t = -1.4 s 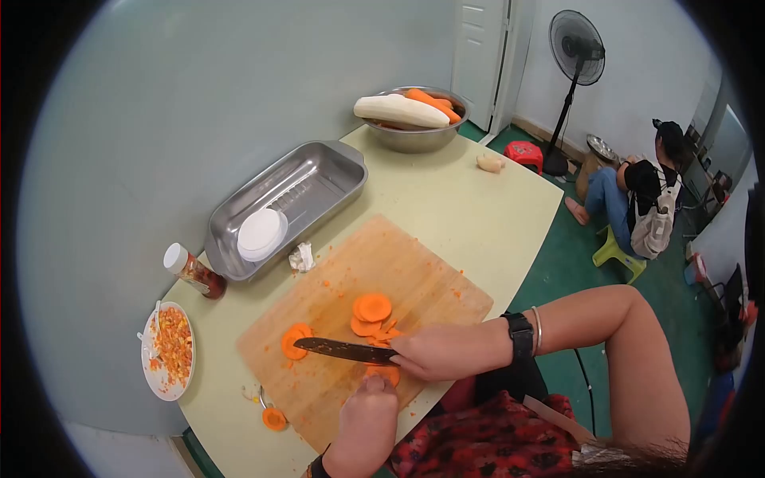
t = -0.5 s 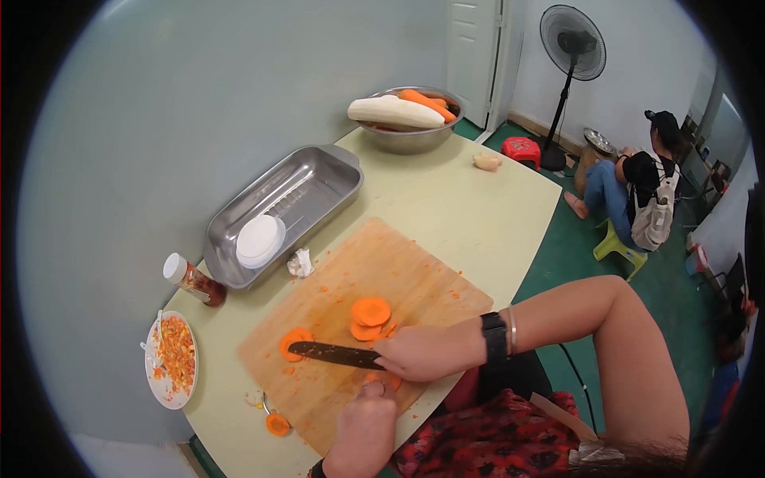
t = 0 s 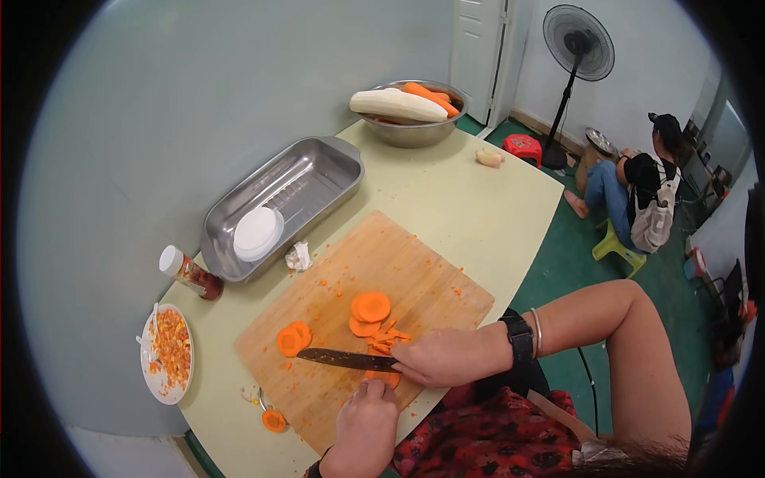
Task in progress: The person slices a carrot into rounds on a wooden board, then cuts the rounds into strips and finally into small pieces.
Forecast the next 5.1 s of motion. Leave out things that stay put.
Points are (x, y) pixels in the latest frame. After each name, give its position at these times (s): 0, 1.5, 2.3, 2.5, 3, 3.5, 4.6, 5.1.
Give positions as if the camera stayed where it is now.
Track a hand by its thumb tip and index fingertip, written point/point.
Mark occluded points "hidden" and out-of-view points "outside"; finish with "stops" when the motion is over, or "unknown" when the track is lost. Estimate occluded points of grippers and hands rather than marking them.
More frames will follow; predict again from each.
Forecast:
left hand: (386, 411)/(385, 406) (387, 420)/(382, 417) (385, 428)/(385, 418) (385, 427)/(386, 416) (386, 423)/(383, 421) (386, 428)/(383, 423) (384, 430)/(380, 419) (387, 427)/(382, 409)
right hand: (403, 372)/(414, 364) (413, 378)/(425, 366) (396, 376)/(411, 366) (399, 376)/(412, 367) (415, 382)/(420, 375) (386, 373)/(402, 364) (387, 369)/(402, 361) (412, 385)/(420, 376)

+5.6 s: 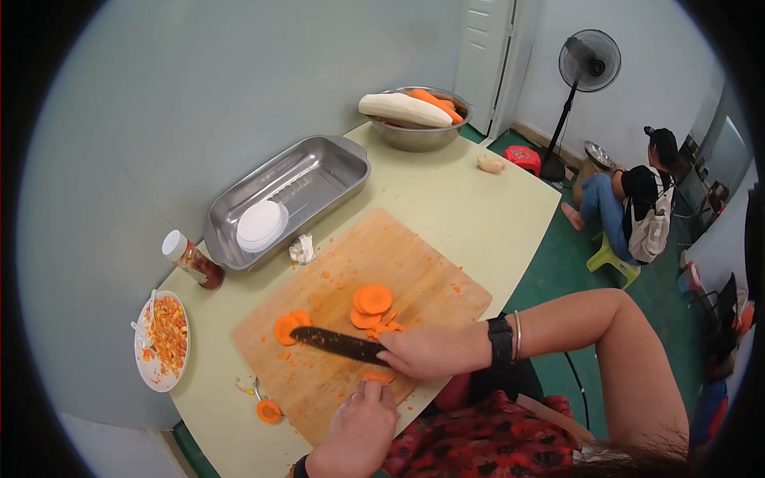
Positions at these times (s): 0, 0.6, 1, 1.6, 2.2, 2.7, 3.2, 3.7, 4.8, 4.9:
black kitchen knife: (349, 347) (357, 361) (338, 359) (335, 353) (388, 365) (370, 359) (370, 366) (342, 363) (365, 370) (353, 371)
left hand: (389, 417)/(384, 401) (388, 420)/(383, 399) (382, 422)/(379, 406) (390, 421)/(387, 404) (392, 418)/(384, 408) (401, 419)/(390, 383) (391, 412)/(388, 396) stops
right hand: (385, 362)/(397, 356) (399, 374)/(409, 366) (379, 376)/(390, 366) (373, 370)/(382, 362) (431, 375)/(444, 365) (414, 371)/(426, 360) (421, 373)/(426, 360) (386, 372)/(391, 363) (425, 376)/(426, 367) (411, 380)/(412, 370)

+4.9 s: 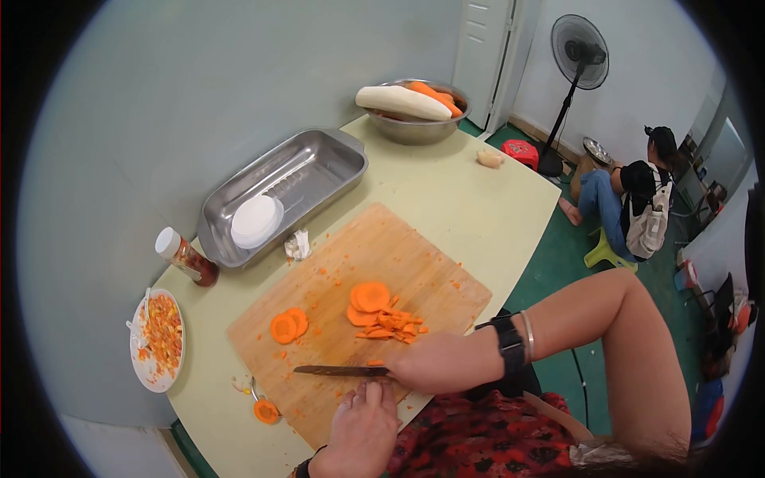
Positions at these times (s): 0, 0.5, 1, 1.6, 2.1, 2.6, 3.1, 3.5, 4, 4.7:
black kitchen knife: (351, 370) (377, 295) (369, 319) (425, 263) (441, 265) (445, 273) (445, 277) (439, 287) (401, 379) (393, 348)
stack of carrot rounds: (369, 301) (369, 301) (369, 301) (369, 301) (369, 298) (367, 305) (367, 310) (319, 318) (270, 349) (262, 342)
left hand: (390, 418)/(385, 394) (387, 407)/(366, 358) (313, 318)/(362, 299) (353, 305)/(361, 295) (368, 321)/(373, 281) (365, 328)/(373, 292) (369, 330)/(372, 301) (331, 341)/(317, 305) (285, 370)/(264, 346) (275, 359)/(262, 331)
right hand: (410, 380)/(412, 369) (399, 302)/(406, 330) (398, 322)/(400, 349) (446, 271)/(439, 295) (463, 279)/(457, 301) (467, 289)/(464, 309) (466, 295)/(465, 314) (460, 304)/(455, 322) (445, 384)/(427, 377) (440, 359)/(422, 346)

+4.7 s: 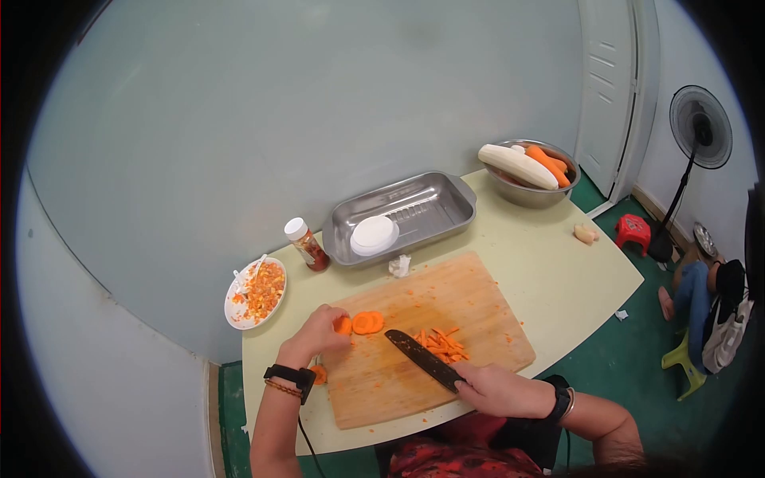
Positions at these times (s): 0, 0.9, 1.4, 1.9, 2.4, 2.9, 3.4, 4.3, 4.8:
black kitchen knife: (430, 363) (461, 282) (427, 324) (422, 313) (426, 321) (407, 339) (394, 372) (420, 354) (508, 306)
left hand: (345, 340)/(345, 318) (371, 353)/(345, 327) (410, 376)/(398, 350) (395, 353)/(376, 332) (391, 345)/(376, 322) (365, 351)/(353, 331) (323, 343)/(320, 328) (310, 361)/(315, 343) (361, 369)/(356, 346)
right hand: (459, 387)/(453, 372) (488, 300)/(485, 298) (478, 340)/(466, 330) (474, 323)/(457, 314) (481, 323)/(459, 314) (463, 337)/(442, 333) (455, 376)/(445, 369) (439, 380)/(429, 355) (532, 344)/(528, 325)

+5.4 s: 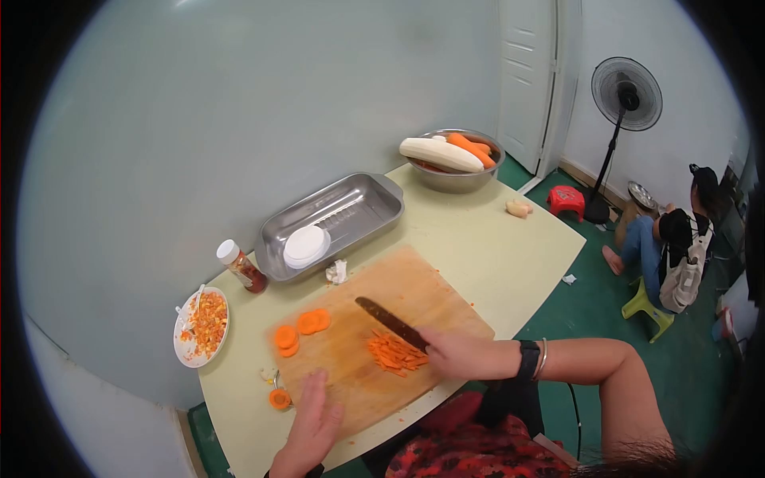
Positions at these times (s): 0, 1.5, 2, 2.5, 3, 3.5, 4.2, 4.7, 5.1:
black kitchen knife: (399, 329) (451, 324) (464, 334) (457, 319) (450, 326) (431, 315) (399, 302) (404, 286) (438, 283)
pile of carrot strips: (396, 353) hidden (443, 333) stops
left hand: (341, 408)/(323, 374) (453, 351)/(443, 304) (435, 335)/(415, 292) (468, 376)/(457, 326) (418, 340)/(395, 300) (320, 283)/(379, 272) (326, 301)/(385, 288) (346, 314)/(401, 315) (389, 331)/(396, 320)
right hand: (434, 349)/(422, 342) (478, 340)/(470, 343) (492, 350)/(482, 352) (483, 339)/(476, 341) (480, 343)/(473, 345) (464, 327)/(455, 340) (426, 317)/(421, 325) (427, 300)/(425, 309) (459, 301)/(458, 306)

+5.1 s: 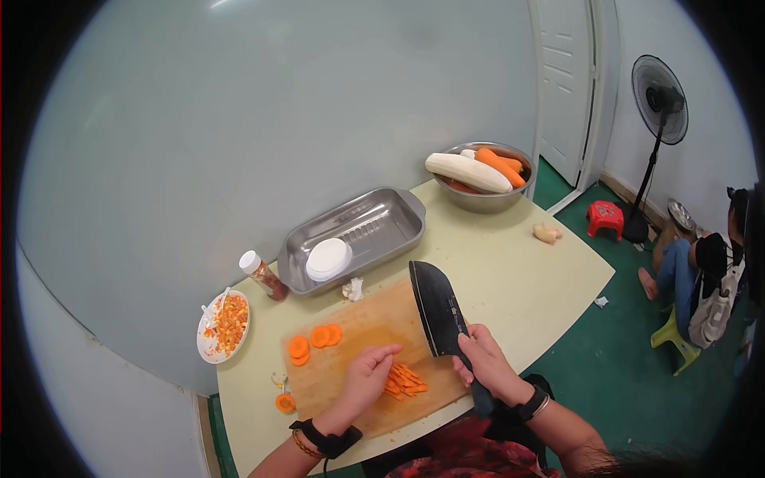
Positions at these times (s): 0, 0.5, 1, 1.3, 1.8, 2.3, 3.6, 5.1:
black kitchen knife: (442, 315) (456, 331) (448, 338) (453, 335) (464, 335) (458, 343) (396, 364) (389, 364)
pile of carrot strips: (403, 381) (405, 369) (390, 367) (393, 369) (377, 370) (364, 371) (384, 369) (381, 368)
left hand: (390, 357)/(398, 346) (413, 407)/(426, 382) (396, 373)/(390, 361) (394, 358)/(385, 339) (405, 367)/(404, 355) (420, 388)/(425, 375) (391, 375)/(388, 371) (390, 374)/(388, 371)
right hand: (461, 336)/(461, 340) (474, 355)/(479, 353) (469, 363)/(472, 357) (476, 364)/(480, 353) (490, 365)/(492, 352) (482, 374)/(485, 360) (422, 397)/(420, 381) (424, 400)/(416, 378)

